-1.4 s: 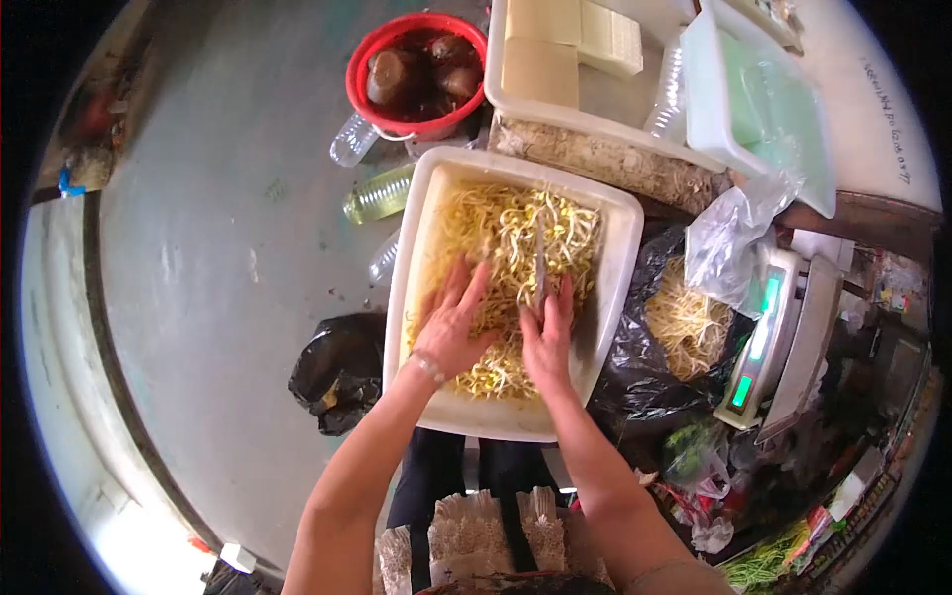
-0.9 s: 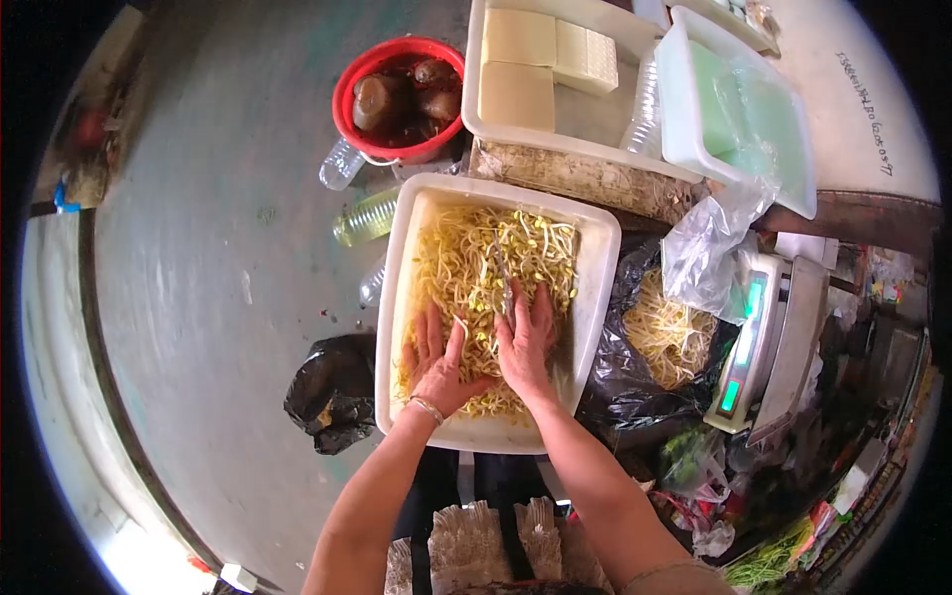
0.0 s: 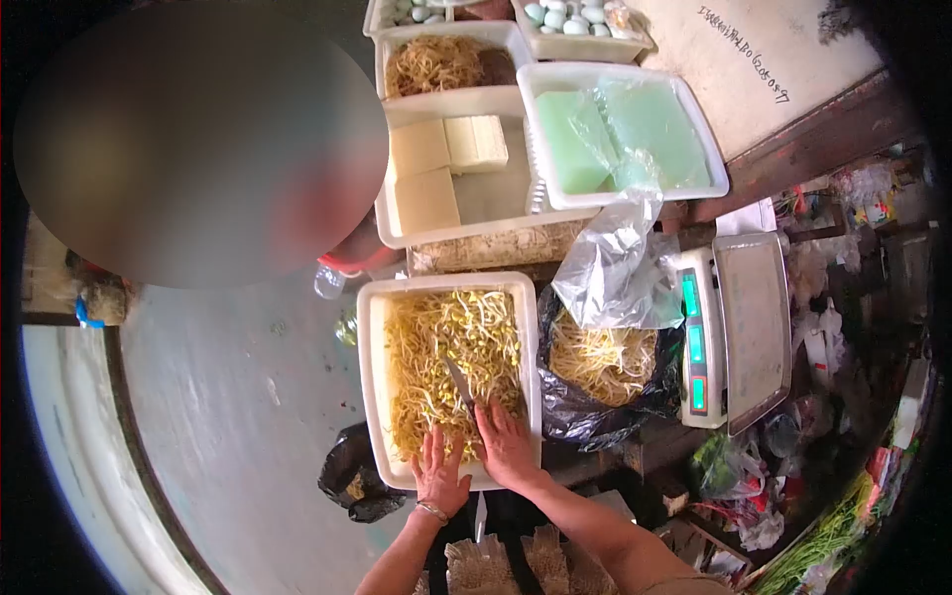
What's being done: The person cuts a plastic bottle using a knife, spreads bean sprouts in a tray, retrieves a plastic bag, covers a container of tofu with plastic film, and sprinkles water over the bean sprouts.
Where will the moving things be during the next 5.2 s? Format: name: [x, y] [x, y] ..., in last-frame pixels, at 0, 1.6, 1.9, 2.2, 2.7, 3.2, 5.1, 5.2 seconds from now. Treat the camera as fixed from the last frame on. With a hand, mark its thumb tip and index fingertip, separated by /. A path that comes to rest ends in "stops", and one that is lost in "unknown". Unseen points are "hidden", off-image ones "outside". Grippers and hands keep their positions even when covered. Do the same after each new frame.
small knife: [463, 390] [477, 406] [477, 406] [477, 406] hidden hidden hidden hidden

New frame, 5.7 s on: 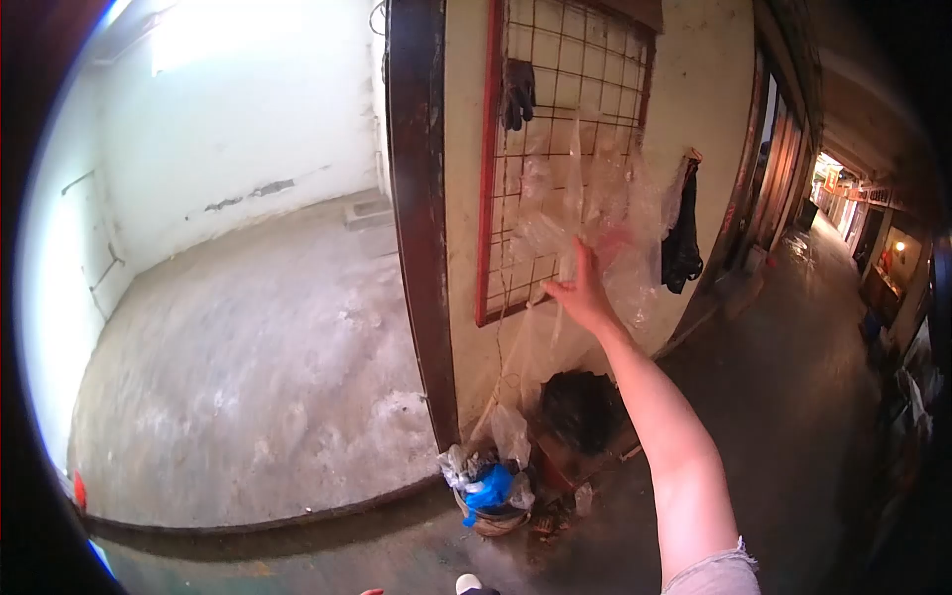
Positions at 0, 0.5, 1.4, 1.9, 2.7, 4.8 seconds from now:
clear plastic film: [556, 260] [681, 465] hidden hidden hidden hidden

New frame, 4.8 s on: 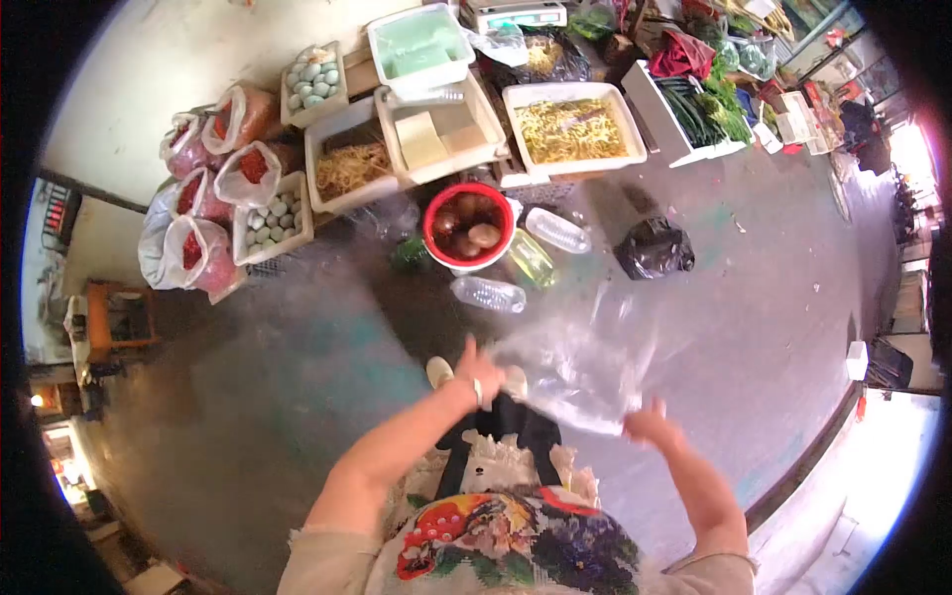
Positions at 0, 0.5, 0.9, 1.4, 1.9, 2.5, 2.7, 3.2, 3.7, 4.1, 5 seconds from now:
clear plastic film: [577, 372] [515, 355] [501, 314] [520, 250] [512, 256] [515, 218] [487, 210] [450, 158] [439, 146] [404, 136] [423, 128]
left hand: [500, 368]/[502, 363] [433, 337]/[440, 329] [423, 327]/[419, 313] [430, 285]/[417, 274] [435, 278]/[423, 277] [435, 212]/[429, 207] [412, 193]/[408, 188] [386, 160]/[384, 161] [381, 152]/[386, 145] [349, 161]/[347, 155] [376, 115]/[374, 117]
right hand: [638, 410]/[635, 402] [599, 356]/[603, 341] [582, 270]/[585, 262] [588, 201]/[578, 192] [601, 213]/[599, 206] [586, 168]/[588, 175] [553, 161]/[554, 167] [493, 112]/[496, 119] [482, 107]/[487, 111] [451, 104]/[454, 108] [465, 81]/[474, 77]

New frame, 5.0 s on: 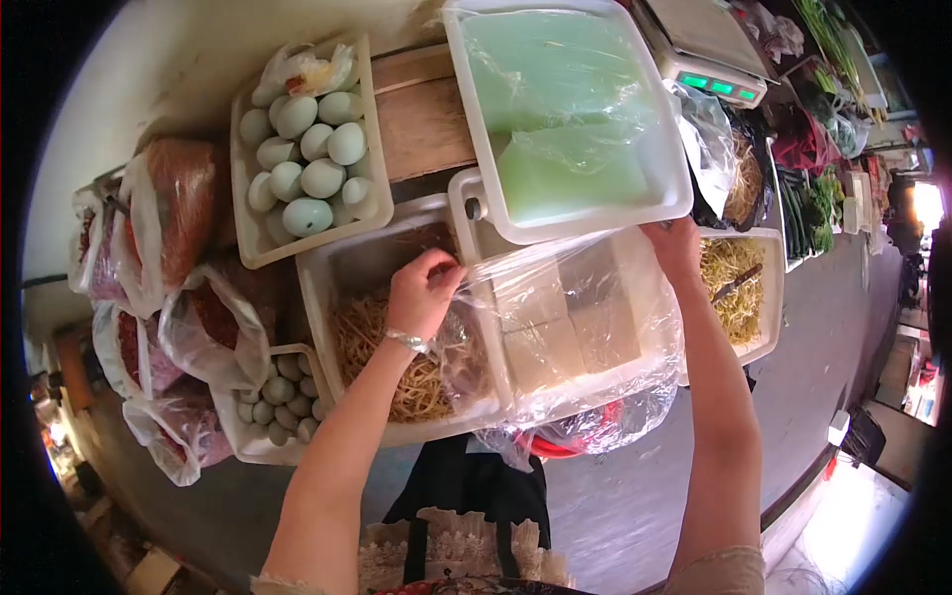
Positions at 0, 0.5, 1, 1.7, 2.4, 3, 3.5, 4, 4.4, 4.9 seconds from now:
clear plastic film: [565, 335] [564, 331] [564, 327] [555, 323] [553, 316] [562, 322] [564, 320] [557, 310] [552, 298] [562, 303]
white tray of green jelly: [565, 113] [565, 113] [565, 113] [565, 113] [565, 113] [565, 113] [563, 129] [562, 123] [570, 131] [579, 144]
left hand: [463, 270]/[455, 268] [468, 219]/[483, 193] [489, 219]/[498, 203] [481, 204]/[488, 189] [465, 195]/[459, 192] [462, 194]/[461, 188] [464, 194]/[459, 191] [459, 190]/[455, 188] [449, 170]/[436, 172] [461, 235]/[467, 216]
right hand: [642, 217]/[651, 206] [648, 198]/[656, 180] [649, 194]/[660, 173] unknown

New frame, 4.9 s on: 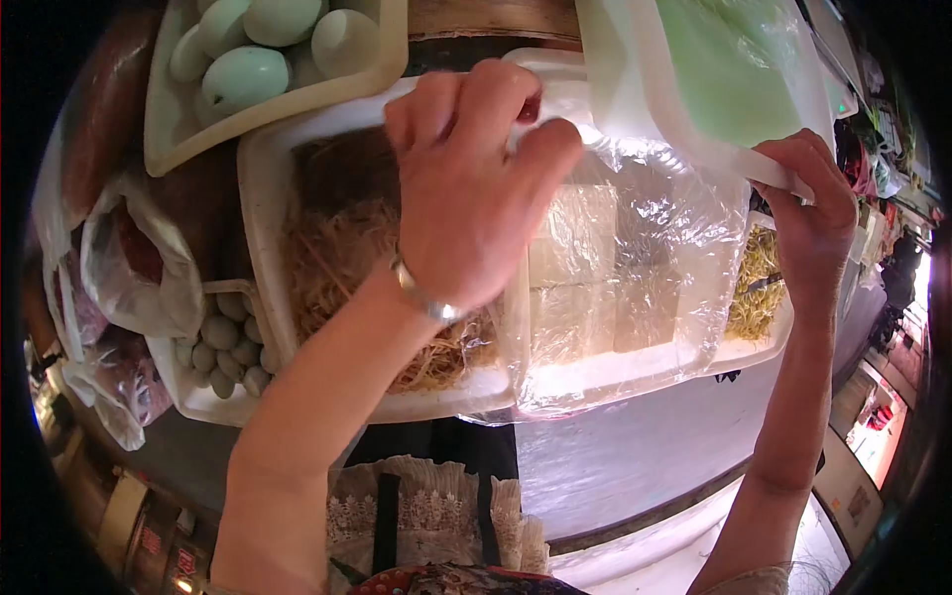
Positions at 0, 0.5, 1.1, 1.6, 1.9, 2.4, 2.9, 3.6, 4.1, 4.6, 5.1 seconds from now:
clear plastic film: [617, 268] [600, 252] [605, 257] [597, 267] [597, 267] [597, 267] [611, 260] [587, 257] [614, 279] [618, 284] [631, 305]
white tray of green jelly: [711, 74] [709, 86] [711, 95] [709, 100] [706, 116] [725, 123] [711, 97] [705, 111] [705, 115] [725, 94] [725, 94]
left hand: [534, 147]/[557, 117] [525, 64]/[535, 40] [549, 105]/[556, 79] [639, 6]/[652, 29] [594, 89]/[602, 85] [684, 162]/[662, 54] [665, 142]/[625, 72] [661, 154]/[625, 66] [604, 161]/[569, 102] [541, 416]/[550, 401] [517, 440]/[522, 440]
right hand: [758, 172]/[760, 155] [753, 173]/[760, 157] [748, 172]/[757, 158] [739, 173]/[749, 155] [744, 175]/[754, 164] [789, 199]/[812, 182] [751, 159]/[752, 142] [736, 158]/[728, 149] [762, 282]/[751, 258] [719, 355]/[716, 348] [713, 371]/[710, 366]

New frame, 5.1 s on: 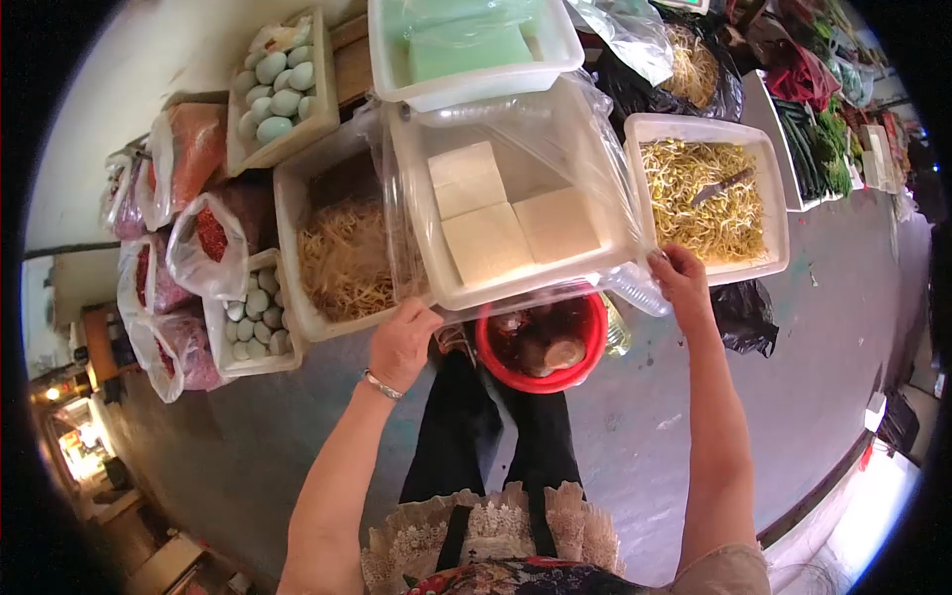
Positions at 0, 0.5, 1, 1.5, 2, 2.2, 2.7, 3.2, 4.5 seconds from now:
clear plastic film: [513, 205] [501, 200] [501, 189] [500, 196] stops
left hand: [433, 325]/[436, 323] [456, 323]/[454, 319] [397, 273]/[386, 244] [423, 196]/[405, 180] [434, 198]/[405, 182] [434, 199]/[404, 181] [430, 203]/[400, 184] [387, 187]/[366, 164] [315, 321]/[306, 304]
right hand: [652, 257]/[651, 256] [623, 271]/[608, 266] [666, 223]/[664, 208] [606, 128]/[590, 140] [616, 188]/[597, 186] [631, 214]/[616, 206] [608, 344]/[605, 331] [606, 204]/[616, 169] [610, 203]/[619, 169]

